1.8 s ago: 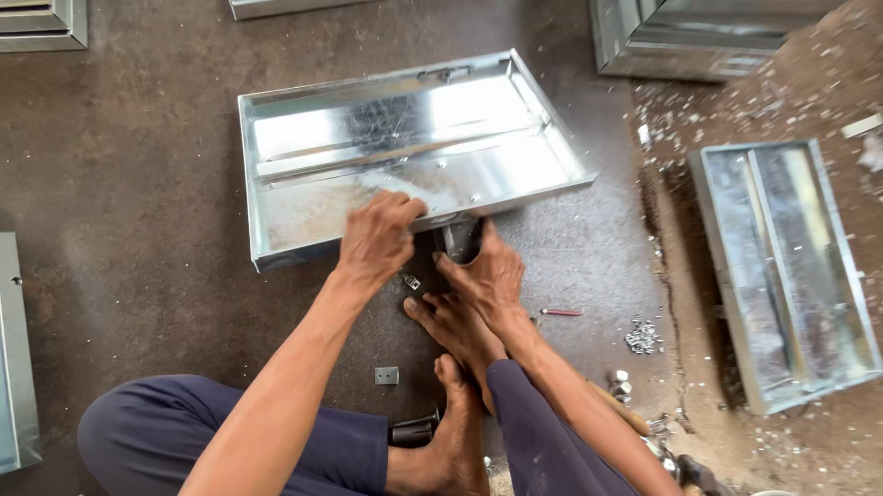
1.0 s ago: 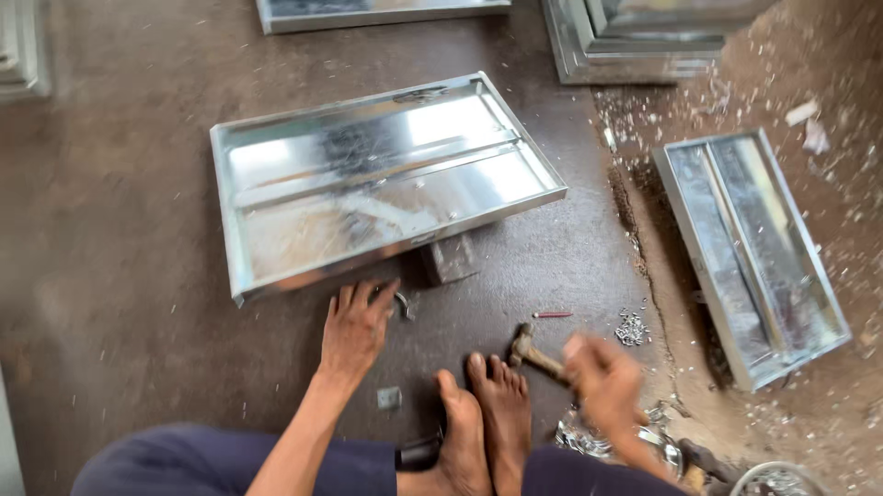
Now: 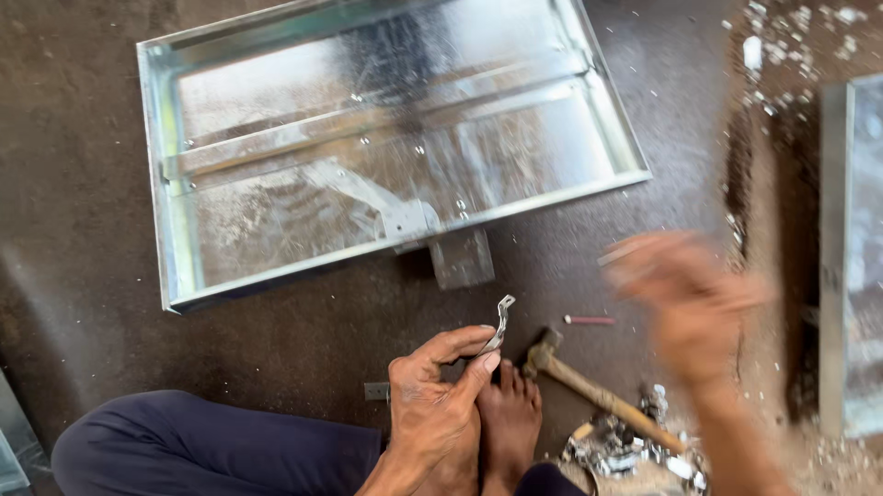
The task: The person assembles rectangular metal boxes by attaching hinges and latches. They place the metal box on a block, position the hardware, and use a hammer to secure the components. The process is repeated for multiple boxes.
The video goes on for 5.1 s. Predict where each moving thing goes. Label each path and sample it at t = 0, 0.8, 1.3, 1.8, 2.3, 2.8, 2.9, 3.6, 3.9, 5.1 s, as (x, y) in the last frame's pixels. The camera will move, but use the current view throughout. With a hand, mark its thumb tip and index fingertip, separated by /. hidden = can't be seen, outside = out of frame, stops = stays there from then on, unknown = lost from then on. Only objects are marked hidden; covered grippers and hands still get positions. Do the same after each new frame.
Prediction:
shallow galvanized metal box lid: (386, 138) (386, 138) (378, 148) (339, 16) (421, 150) (427, 188) (425, 188) (401, 178) (399, 181) (334, 120)
wooden-handled hammer: (596, 394) (596, 394) (596, 394) (596, 394) (596, 394) (596, 394) (596, 394) (582, 346) (518, 287) (605, 433)
curved metal handle: (498, 325) (481, 365) (452, 309) (329, 114) hidden hidden hidden hidden hidden (391, 178)
left hand: (492, 357)/(489, 331) (472, 410)/(472, 376) (361, 270)/(358, 215) (238, 72)/outside (308, 218)/(317, 196) (394, 329)/(465, 289) (398, 321)/(471, 286) (399, 308)/(478, 261) (390, 323)/(473, 273) (314, 164)/(380, 36)
right hand: (630, 240)/(630, 227) (501, 348)/(502, 318) (521, 308)/(517, 289) (391, 75)/(396, 60) (460, 199)/(458, 164) (504, 280)/(494, 262) (504, 291)/(501, 273) (599, 416)/(599, 388) (556, 346)/(556, 341) (691, 332)/(696, 330)

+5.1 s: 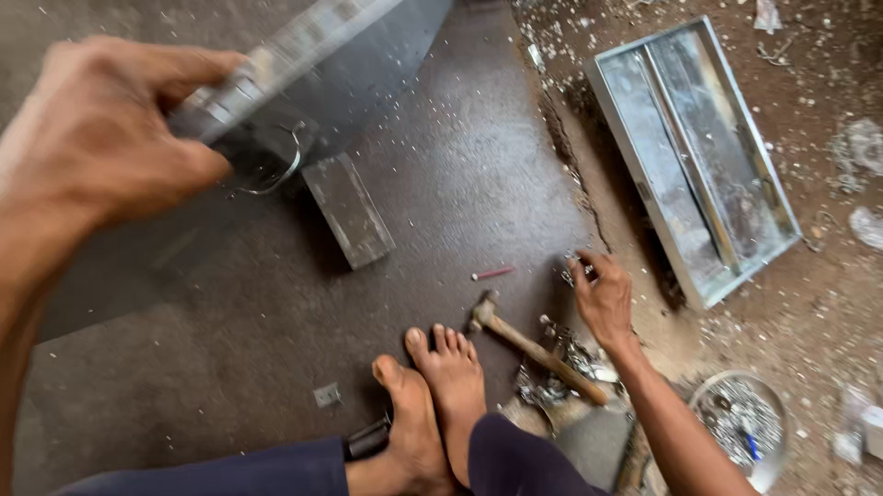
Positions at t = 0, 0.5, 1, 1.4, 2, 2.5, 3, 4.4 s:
shallow galvanized metal box lid: (228, 145) (223, 114) (238, 99) (323, 142) (391, 176) (389, 177) (384, 176) (267, 172)
wooden-handled hammer: (531, 349) (531, 349) (531, 349) (531, 349) (531, 349) (529, 344) (482, 251) (541, 365)
curved metal handle: (280, 168) (248, 139) (273, 137) hidden hidden hidden hidden hidden
left hand: (216, 164)/(246, 69) (197, 100)/(181, 11) (210, 115)/(211, 32) (274, 251)/(290, 134) (393, 325)/(406, 251) (350, 302)/(401, 244) (350, 302)/(403, 246) (294, 366)/(288, 333)
right hand: (571, 269)/(576, 268) (344, 210)/(340, 199) (233, 182)/(245, 172) (303, 207)/(293, 197) (424, 273)/(404, 248) (552, 370)/(572, 355) (504, 302)/(499, 303) (576, 261)/(583, 258)

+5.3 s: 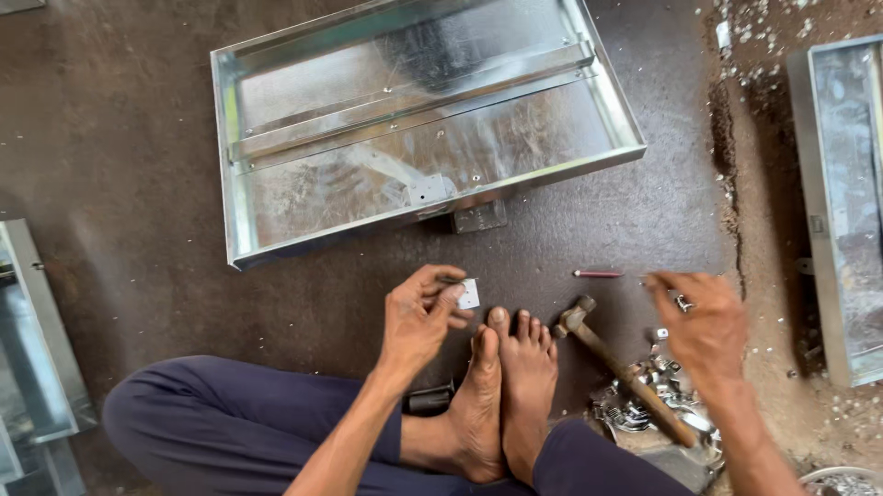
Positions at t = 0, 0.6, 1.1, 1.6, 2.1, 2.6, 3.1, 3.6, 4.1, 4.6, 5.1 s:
wooden-handled hammer: (621, 372) (621, 372) (621, 372) (621, 372) (621, 372) (621, 372) (621, 372) (621, 372) (580, 330) (636, 283) (564, 265)
small metal latch bracket: (468, 293) (510, 281) (493, 293) (506, 290) (505, 255) (484, 214) (484, 214) hidden hidden hidden hidden
left hand: (459, 289)/(462, 274) (501, 294)/(500, 275) (497, 310)/(490, 285) (499, 307)/(496, 281) (490, 257)/(495, 238) (401, 231)/(418, 213) (286, 197)/(277, 199) (304, 223)/(282, 204) stops
right hand: (646, 284)/(654, 277) (519, 308)/(523, 292) (519, 311)/(519, 298) (512, 303)/(511, 290) (544, 281)/(556, 269) (625, 259)/(637, 243) (614, 150)/(624, 132) (614, 193)/(626, 168) (485, 235)/(498, 213) (606, 331)/(608, 309) (578, 320)/(575, 334)

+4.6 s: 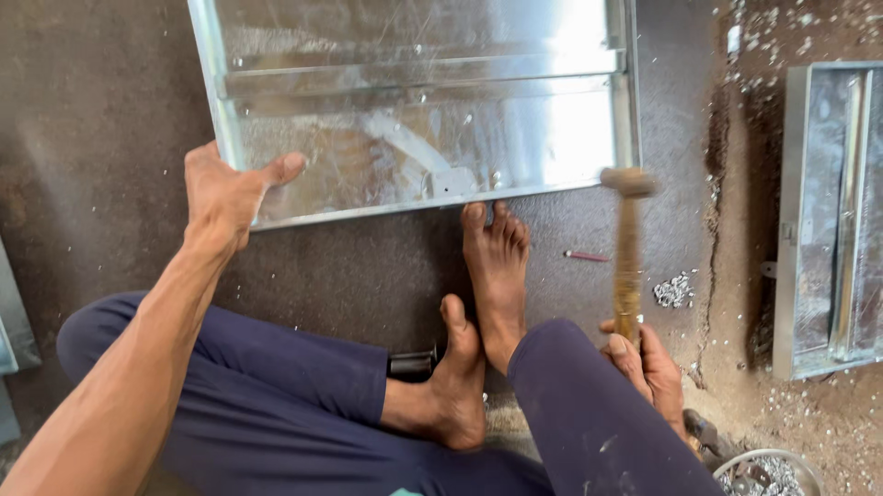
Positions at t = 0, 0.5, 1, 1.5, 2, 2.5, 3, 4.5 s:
shallow galvanized metal box lid: (421, 80) (426, 83) (423, 81) (421, 77) (423, 74) (432, 96) outside outside
wooden-handled hammer: (628, 269) (556, 247) (741, 337) (617, 240) (543, 250) (608, 329) stops
left hand: (300, 164)/(280, 141) (298, 167)/(278, 146) (297, 168)/(275, 148) (297, 166)/(272, 144) (301, 165)/(277, 153) (286, 217)/(294, 157) (756, 73)/(719, 30) (401, 219)/(402, 195)
right hand: (598, 310)/(599, 290) (565, 299)/(559, 313) (468, 219)/(472, 215) (470, 237)/(470, 227) (496, 260)/(502, 253) (563, 274)/(583, 238) (771, 329)/(805, 323) (797, 252)/(835, 241)

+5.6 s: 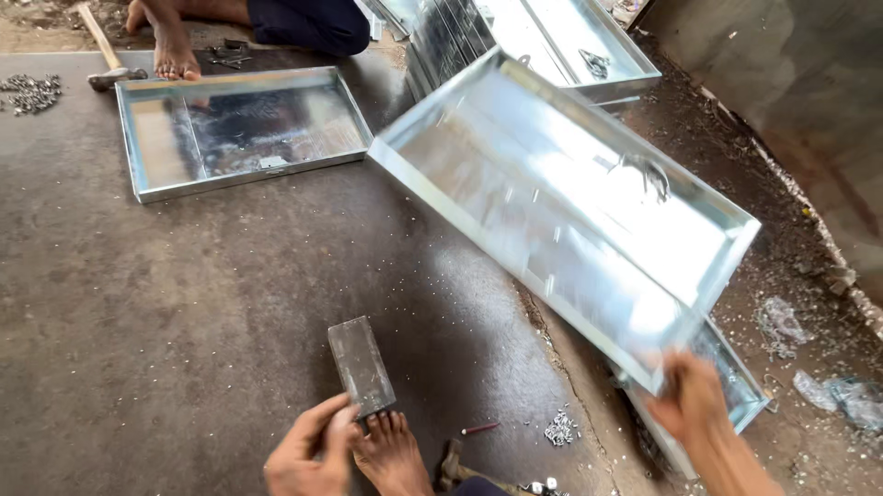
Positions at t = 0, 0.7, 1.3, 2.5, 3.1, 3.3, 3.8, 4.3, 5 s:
shallow galvanized metal box lid: (566, 214) (279, 384) (281, 379) (281, 379) (278, 374) (282, 394) (241, 286) (249, 284) (331, 360)
curved metal handle: (648, 176) (371, 302) outside (400, 479) (394, 491) (387, 474) (271, 303) (287, 294) hidden
small metal latch bracket: hidden (341, 318) hidden outside stops
left hand: (348, 417)/(344, 396) (350, 318)/(353, 301) outside outside outside/(270, 476) (256, 491)/(256, 475) (220, 333)/(196, 249) (206, 286)/(210, 249) (323, 470)/(376, 413)
right hand: (657, 360)/(649, 351) (435, 390)/(405, 362) (552, 412)/(548, 399) (409, 480)/(402, 462) (425, 471)/(422, 453) (420, 461)/(419, 444) (286, 297)/(288, 291) (286, 285)/(301, 270) (408, 425)/(392, 412)

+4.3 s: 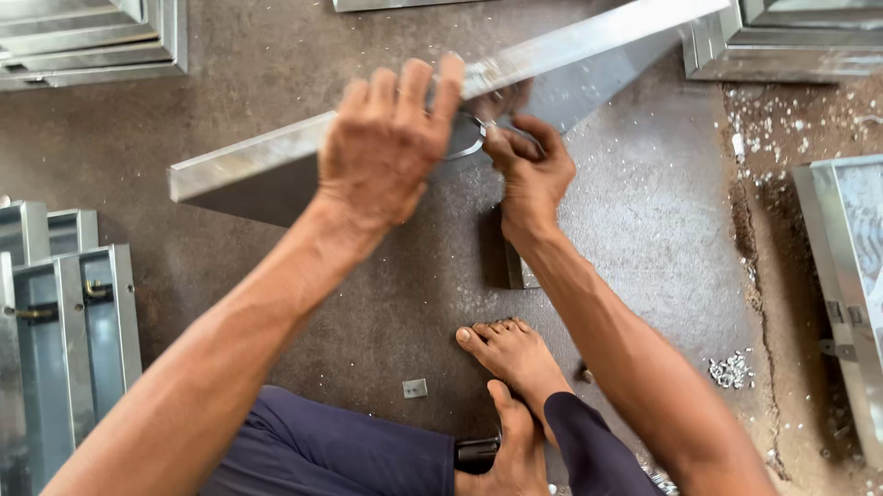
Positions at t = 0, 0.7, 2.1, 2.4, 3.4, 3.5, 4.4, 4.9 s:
shallow galvanized metal box lid: (455, 117) (507, 226) (485, 209) (483, 206) (504, 122) (499, 113) (517, 123) (566, 244)
wooden-handled hammer: (585, 373) (585, 373) (780, 394) (783, 343) (665, 409) stops
curved metal handle: (466, 146) hidden hidden hidden (534, 137) (530, 133) (538, 146) hidden
left hand: (422, 106)/(442, 57) (480, 327)/(546, 292) (484, 303)/(537, 271) (483, 301)/(540, 265) (479, 119)/(517, 39) (470, 117)/(508, 29) (490, 142)/(522, 66) (556, 345)/(599, 300)
right hand: (492, 128)/(508, 115) (574, 314)/(556, 297) (640, 361)/(628, 364) (667, 347)/(652, 358) (686, 319)/(688, 316) (622, 273)/(619, 273) (491, 161)/(499, 152) (612, 312)/(593, 308)

